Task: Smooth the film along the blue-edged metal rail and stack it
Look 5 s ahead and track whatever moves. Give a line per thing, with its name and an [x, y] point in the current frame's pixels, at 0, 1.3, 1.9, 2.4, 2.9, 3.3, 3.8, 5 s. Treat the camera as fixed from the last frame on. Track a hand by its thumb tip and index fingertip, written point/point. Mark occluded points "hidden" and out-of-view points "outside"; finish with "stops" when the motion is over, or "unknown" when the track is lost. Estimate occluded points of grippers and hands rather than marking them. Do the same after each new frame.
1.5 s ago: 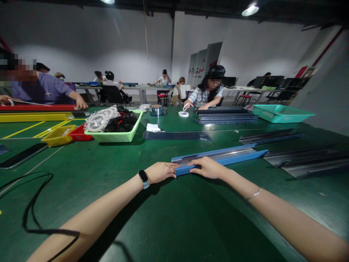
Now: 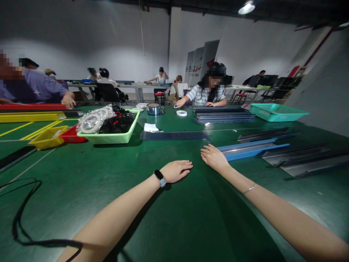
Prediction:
blue-edged metal rail: [248, 150] [281, 143] [283, 142] [281, 145] stops
black-edged metal rail: [299, 155] [299, 155] [299, 155] [299, 155] [297, 155] [295, 155] [278, 158] [218, 173]
left hand: [190, 172]/[195, 168] [190, 171]/[195, 166] [189, 170]/[195, 166] [190, 171]/[195, 166] [190, 171]/[195, 167] [190, 172]/[195, 167] [189, 172]/[194, 167] [168, 159]/[166, 147]
right hand: [202, 155]/[201, 155] [240, 149]/[238, 147] [246, 148]/[245, 142] unknown

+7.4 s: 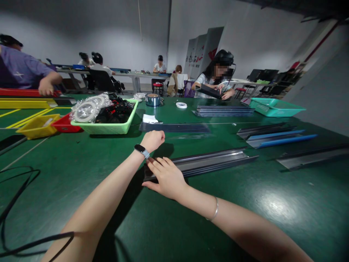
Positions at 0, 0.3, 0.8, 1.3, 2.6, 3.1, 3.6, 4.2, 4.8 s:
black-edged metal rail: [202, 163] [203, 163] [216, 162] [232, 160] [280, 149] [287, 147] [295, 146] stops
left hand: [163, 138]/[163, 139] [163, 141]/[163, 141] [164, 146]/[164, 143] [163, 144]/[162, 144] [160, 141]/[163, 142] [162, 139]/[162, 139] [163, 140]/[162, 136] [155, 135]/[155, 129] [82, 141]/[75, 125]
right hand: [143, 185]/[147, 161] [144, 185]/[148, 162] [163, 181]/[165, 162] [186, 174]/[183, 158] [257, 155]/[255, 148] unknown

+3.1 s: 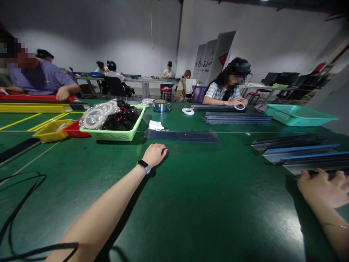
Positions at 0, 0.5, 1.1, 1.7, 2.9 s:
black-edged metal rail: [320, 169] [332, 169] [332, 169] [332, 169] hidden
left hand: [167, 150]/[167, 150] [168, 150]/[167, 145] [159, 146]/[159, 139] [86, 150]/[80, 134] outside

